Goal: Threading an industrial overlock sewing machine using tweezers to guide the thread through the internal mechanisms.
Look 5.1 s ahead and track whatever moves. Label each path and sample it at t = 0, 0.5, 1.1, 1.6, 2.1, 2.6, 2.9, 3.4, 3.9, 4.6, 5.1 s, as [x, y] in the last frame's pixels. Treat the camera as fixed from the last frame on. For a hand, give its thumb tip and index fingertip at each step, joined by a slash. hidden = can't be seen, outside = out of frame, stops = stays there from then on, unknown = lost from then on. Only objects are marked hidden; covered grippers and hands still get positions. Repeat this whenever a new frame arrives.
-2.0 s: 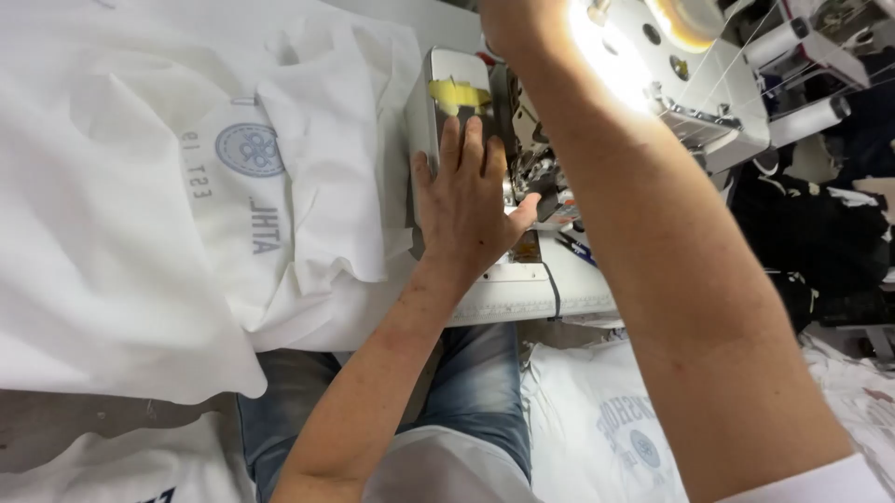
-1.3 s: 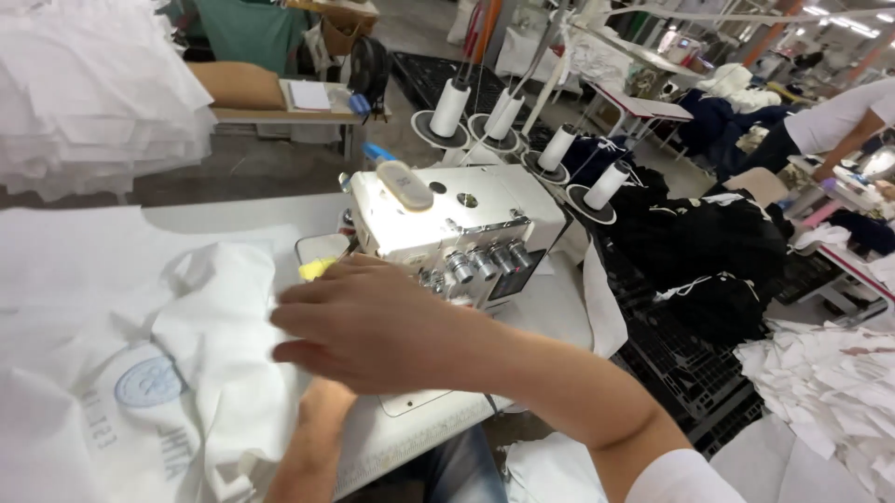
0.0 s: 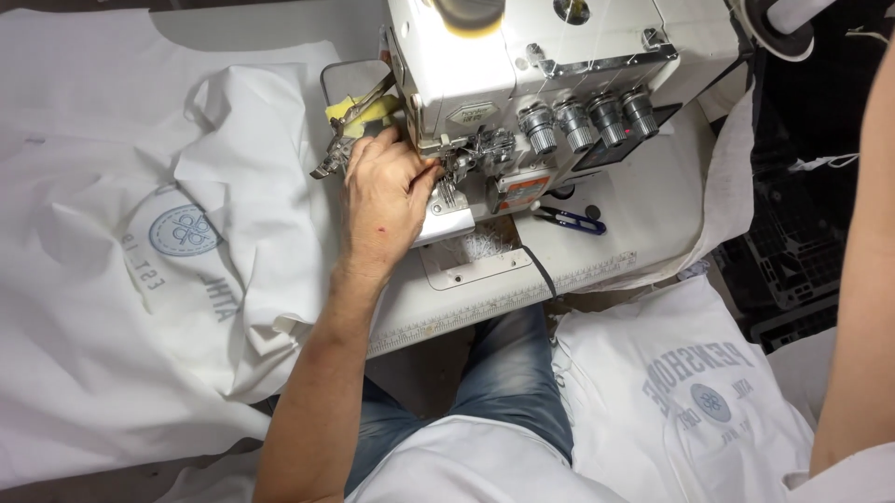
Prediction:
metal tweezers: hidden [567, 219] [520, 212] [557, 269] [595, 326] [580, 277] [564, 267] [603, 266] [682, 245] hidden hidden
blue thread snips: [571, 219] [571, 219] [571, 219] [571, 219] [571, 219] [571, 219] [571, 219] [571, 219] [571, 219] [631, 211] [448, 234]
hinged white looper cover: [522, 189] [522, 189] [519, 188] [528, 230] [513, 248] stops
white sewing thread: hidden hidden hidden hidden hidden [431, 184] [417, 191] [341, 216] [296, 275] [351, 269] [346, 274]
left hand: [438, 166]/[431, 174] [420, 149]/[413, 116] [418, 150]/[416, 116] [424, 159]/[424, 118] [419, 161]/[419, 128] [429, 178]/[412, 186] [390, 196]/[382, 218] [160, 272]/[175, 280] [92, 393]/[89, 373] [265, 355]/[267, 349] [263, 354]/[268, 346]
right hand: [863, 142]/[839, 150] [542, 200]/[572, 217] [492, 196]/[531, 213] [524, 246]/[543, 266] [620, 287]/[588, 298] [560, 271]/[565, 267] [558, 253]/[546, 264] [609, 256]/[547, 278] [656, 232]/[647, 229] [639, 235]/[634, 226] [457, 248]/[460, 225]

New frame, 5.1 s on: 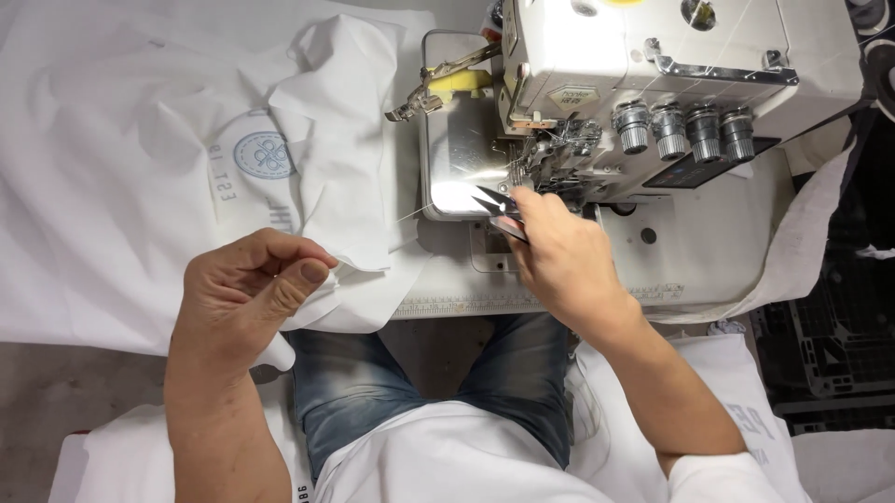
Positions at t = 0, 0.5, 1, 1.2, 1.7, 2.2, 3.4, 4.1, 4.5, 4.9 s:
metal tweezers: hidden hidden hidden [643, 236] [681, 261] [565, 225] [480, 295] [533, 216] [532, 232] [496, 320]
blue thread snips: [503, 212] [503, 204] [614, 270] [650, 246] [651, 242] stops
left hand: [319, 268]/[323, 264] [306, 264]/[310, 261] [392, 201]/[376, 159] [507, 166]/[495, 146] [480, 147]/[488, 150] [491, 146]/[485, 152] [480, 122]/[484, 122] [486, 150]/[480, 156] [473, 121]/[482, 130] [504, 153]/[496, 149]
right hand: [510, 226]/[518, 205] [505, 213]/[520, 201] [641, 294]/[614, 252] [670, 263]/[658, 234] [687, 235]/[657, 241] [538, 200]/[539, 190] [450, 255]/[442, 240] [518, 190]/[522, 173] [498, 202]/[493, 187] [448, 280]/[444, 266]

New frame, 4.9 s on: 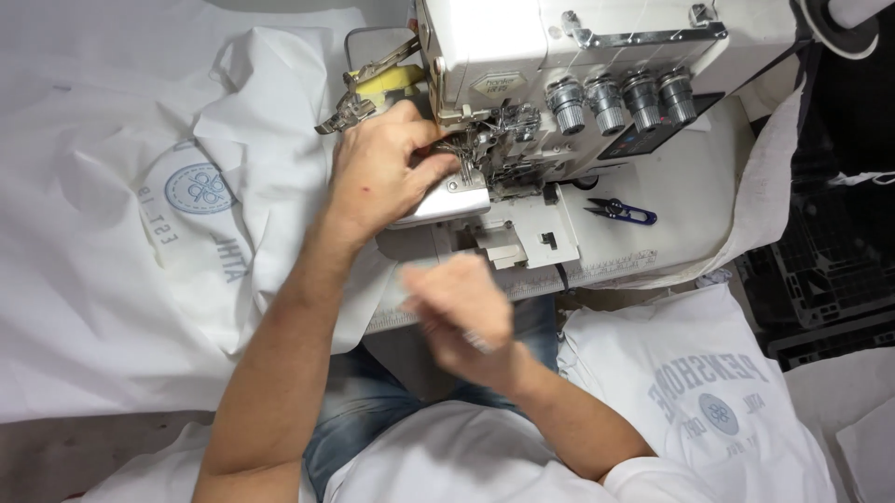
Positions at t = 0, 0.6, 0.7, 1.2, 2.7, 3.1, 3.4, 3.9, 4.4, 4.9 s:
metal tweezers: [464, 331] [520, 216] [519, 214] [525, 242] [518, 231] [507, 241] [492, 219] [492, 206] [497, 232] [484, 236]
left hand: [451, 153]/[443, 150] [442, 135]/[433, 137] [437, 131]/[432, 133] [433, 132]/[431, 136] [447, 137]/[429, 155] [452, 140]/[438, 152] [446, 143]/[436, 154] [419, 145]/[429, 147] [437, 135]/[432, 130] [449, 142]/[454, 146]
right hand: [409, 297]/[401, 285] [488, 196]/[495, 183] [488, 196]/[494, 182] [468, 214]/[464, 204] [473, 206]/[471, 194] [477, 215]/[483, 200] [470, 202]/[470, 189] [491, 229]/[488, 214] [465, 217]/[463, 196] [454, 211]/[459, 190]

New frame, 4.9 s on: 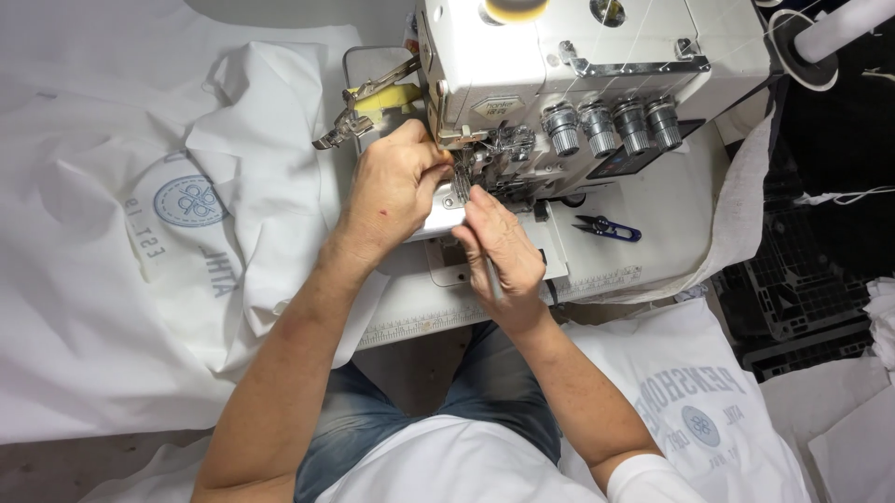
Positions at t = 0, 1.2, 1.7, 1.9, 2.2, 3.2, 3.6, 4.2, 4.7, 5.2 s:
metal tweezers: [485, 254] hidden hidden hidden hidden [635, 152] [609, 163] [573, 171] stops
white sewing thread: [456, 163] hidden hidden hidden hidden [445, 183] [439, 178] [447, 180] stops
left hand: [449, 161]/[453, 165] [486, 182]/[496, 176] unknown
right hand: [456, 230]/[462, 209] [462, 273]/[451, 262] unknown

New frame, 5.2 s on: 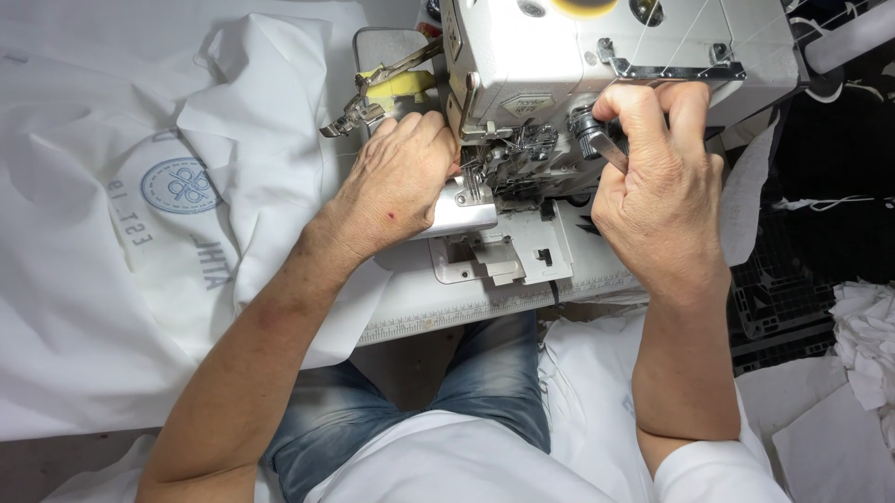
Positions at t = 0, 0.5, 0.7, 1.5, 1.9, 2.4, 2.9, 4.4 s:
metal tweezers: [606, 148] [605, 148] [603, 145] [598, 152] [594, 151] [588, 153] [588, 156] [581, 160]
white sewing thread: [464, 162] [467, 161] [465, 161] [469, 164] [434, 172] [351, 197] [468, 157] [344, 166]
left hand: [442, 166]/[441, 162] [449, 170]/[444, 162] [448, 174]/[442, 166] [440, 145]/[442, 141] [380, 165]/[385, 172] [170, 245]/[176, 260] [461, 157]/[460, 158] [193, 191]/[215, 178]
right hand: [637, 154]/[605, 114] [632, 145]/[601, 114] [627, 141]/[600, 118] [628, 138]/[600, 120] [634, 143]/[602, 123] [638, 152]/[601, 121] [637, 152]/[603, 121] [635, 174]/[605, 120]

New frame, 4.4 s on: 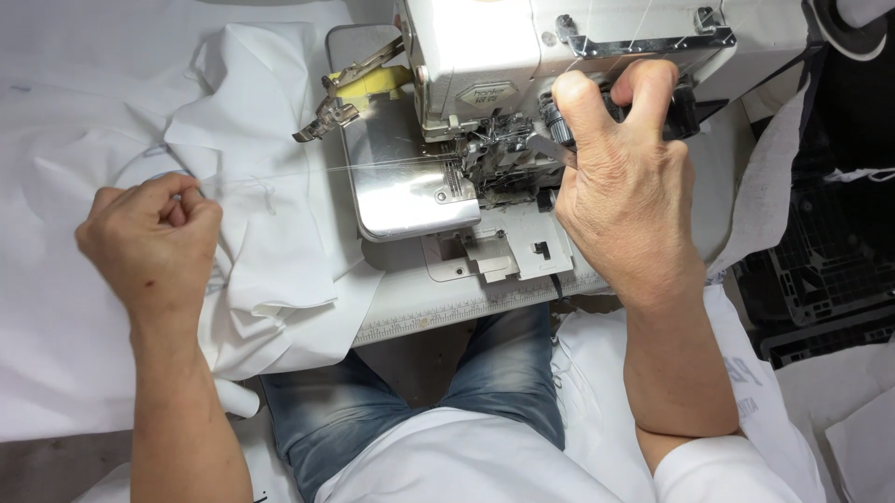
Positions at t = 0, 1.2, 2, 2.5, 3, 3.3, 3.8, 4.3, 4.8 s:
metal tweezers: [550, 149] [598, 243] [552, 226] [569, 235] [571, 252] [552, 251] [542, 257] [539, 249] [480, 258]
white sewing thread: [329, 169] [462, 183] [439, 165] [453, 165] [414, 152] [424, 152] [424, 152] [423, 152] [421, 145]
left hand: [181, 203]/[200, 189] [449, 197]/[449, 175] [427, 186]/[420, 162] [447, 177]/[442, 153] [392, 139]/[395, 139] [403, 144]/[408, 142] [401, 142]/[403, 149] [399, 143]/[395, 147] [394, 139]/[392, 145]
right hand: [611, 161]/[569, 106] [595, 233]/[581, 221] [549, 213]/[542, 187] [568, 228]/[561, 200] [566, 241]/[566, 212] [541, 240]/[543, 213] [533, 242]/[534, 215] [526, 236]/[525, 211] [467, 247]/[472, 223]

